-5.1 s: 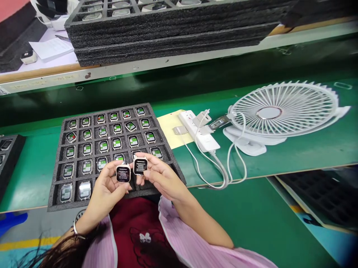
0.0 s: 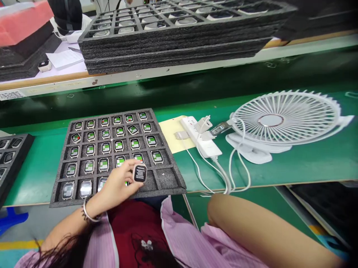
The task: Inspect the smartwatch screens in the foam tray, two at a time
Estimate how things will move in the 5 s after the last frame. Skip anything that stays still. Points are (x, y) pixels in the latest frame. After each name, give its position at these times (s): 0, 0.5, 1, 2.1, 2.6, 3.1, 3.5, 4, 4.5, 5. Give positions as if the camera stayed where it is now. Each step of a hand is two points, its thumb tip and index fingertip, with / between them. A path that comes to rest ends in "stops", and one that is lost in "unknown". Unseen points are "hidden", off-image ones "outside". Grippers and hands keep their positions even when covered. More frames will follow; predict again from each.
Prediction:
white smartwatch: (140, 173) (145, 180) (144, 178) (141, 166) stops
white smartwatch: hidden hidden (170, 140) (163, 163) hidden hidden hidden (156, 163) stops
white smartwatch: (102, 185) (102, 185) (102, 185) (102, 185) (103, 173) (105, 177) (92, 134) (101, 125) (108, 130) (109, 129)
white smartwatch: hidden hidden (121, 169) (121, 169) (121, 169) (124, 172) (122, 151) (120, 122) (124, 125) (124, 124)
left hand: (142, 183)/(141, 164) (152, 194)/(146, 167) (143, 198)/(147, 192) (107, 175)/(107, 165) (102, 178)/(103, 167) (107, 181)/(105, 170) (103, 146)/(101, 124) (107, 131)/(103, 117) (108, 125)/(109, 125) (110, 131)/(109, 124)

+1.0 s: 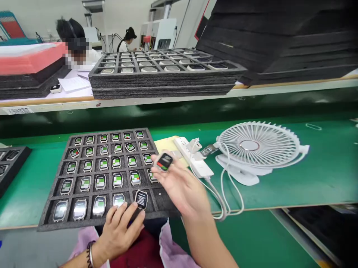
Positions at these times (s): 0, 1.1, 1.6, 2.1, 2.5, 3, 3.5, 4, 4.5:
white smartwatch: (141, 199) (138, 186) stops
white smartwatch: (164, 162) (159, 184) hidden hidden hidden (153, 183) stops
white smartwatch: (99, 205) (99, 205) (99, 192) (101, 197) (95, 152) (103, 143) (108, 148) stops
white smartwatch: (119, 200) (119, 200) (119, 200) (119, 193) (119, 170) (118, 140) (122, 144) stops
left hand: (139, 223)/(144, 215) (104, 194)/(104, 183) (97, 198)/(99, 185) (102, 202)/(101, 189) (103, 163)/(103, 142) (107, 149)/(104, 135) (109, 143)/(109, 143) (110, 149)/(110, 142) (110, 147)/(109, 142)
right hand: (163, 166)/(155, 158) (159, 186)/(154, 179) (131, 193)/(126, 185) (122, 193)/(118, 187) unknown

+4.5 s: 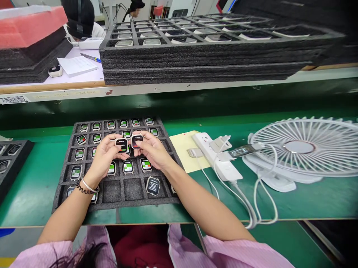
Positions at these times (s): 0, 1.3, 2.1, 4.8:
white smartwatch: (121, 145) hidden (110, 133) hidden
white smartwatch: (137, 141) (135, 140) (143, 127) hidden
right hand: (135, 142)/(134, 134) (137, 154)/(133, 133) (149, 120)/(138, 116) unknown

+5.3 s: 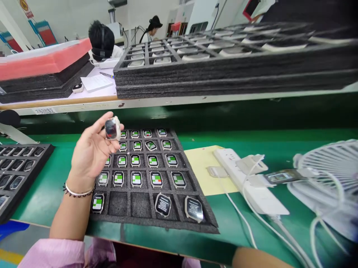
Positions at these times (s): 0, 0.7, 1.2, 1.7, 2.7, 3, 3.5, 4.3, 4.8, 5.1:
white smartwatch: (112, 128) (126, 138) (132, 137) (136, 139) (129, 136) (123, 124) (112, 6) (129, 155) (132, 161) (132, 162)
white smartwatch: hidden (149, 137) (149, 138) (153, 138) (148, 136) (144, 123) outside (145, 155) (147, 161) (147, 161)
left hand: (101, 121)/(112, 115) (137, 146)/(129, 123) (136, 144)/(132, 124) (138, 143)/(136, 127) (129, 148)/(130, 122) (126, 136)/(124, 106) (141, 35)/outside (136, 164)/(130, 143) (138, 166)/(133, 150) (136, 165)/(133, 152)

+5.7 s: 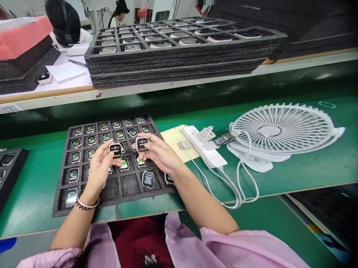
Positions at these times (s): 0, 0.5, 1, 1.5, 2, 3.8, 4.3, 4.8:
white smartwatch: (115, 150) (119, 153) (118, 157) (112, 181) (112, 216) stops
white smartwatch: (142, 144) (140, 149) (139, 151) (134, 171) (128, 185) (135, 211) stops
black foam tray of watches: (116, 159) (116, 159) (116, 159) (116, 159) (116, 159) (120, 156) (122, 157) (122, 165)
left hand: (115, 150)/(112, 141) (116, 151)/(116, 144) (126, 160)/(120, 148) (114, 186)/(113, 173) (100, 194)/(99, 177) (74, 204)/(75, 190) (73, 211)/(74, 194) (56, 212)/(61, 194)
right hand: (142, 145)/(138, 136) (137, 153)/(137, 143) (138, 153)/(135, 143) (134, 180)/(129, 166) (132, 188)/(128, 169) (177, 184)/(173, 173) unknown

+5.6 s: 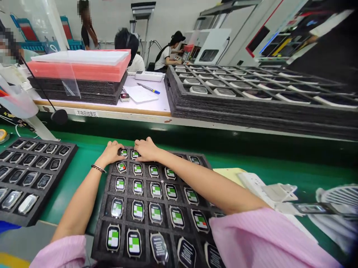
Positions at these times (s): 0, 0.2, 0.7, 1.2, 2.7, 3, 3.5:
white smartwatch: (123, 153) (124, 150) (184, 161) (171, 156) (174, 164) stops
white smartwatch: (135, 154) (139, 152) (202, 167) (193, 156) (190, 163) (189, 163) (187, 163)
left hand: (124, 158)/(123, 151) (128, 156)/(124, 148) (182, 170)/(169, 149) (169, 162)/(160, 149) (169, 164)/(163, 158) (166, 164)/(163, 158) (169, 167)/(163, 158)
right hand: (137, 160)/(136, 154) (140, 158)/(137, 150) (191, 176)/(181, 155) (180, 164)/(175, 150) (178, 165)/(171, 157) (177, 165)/(171, 157) (175, 167)/(169, 157)

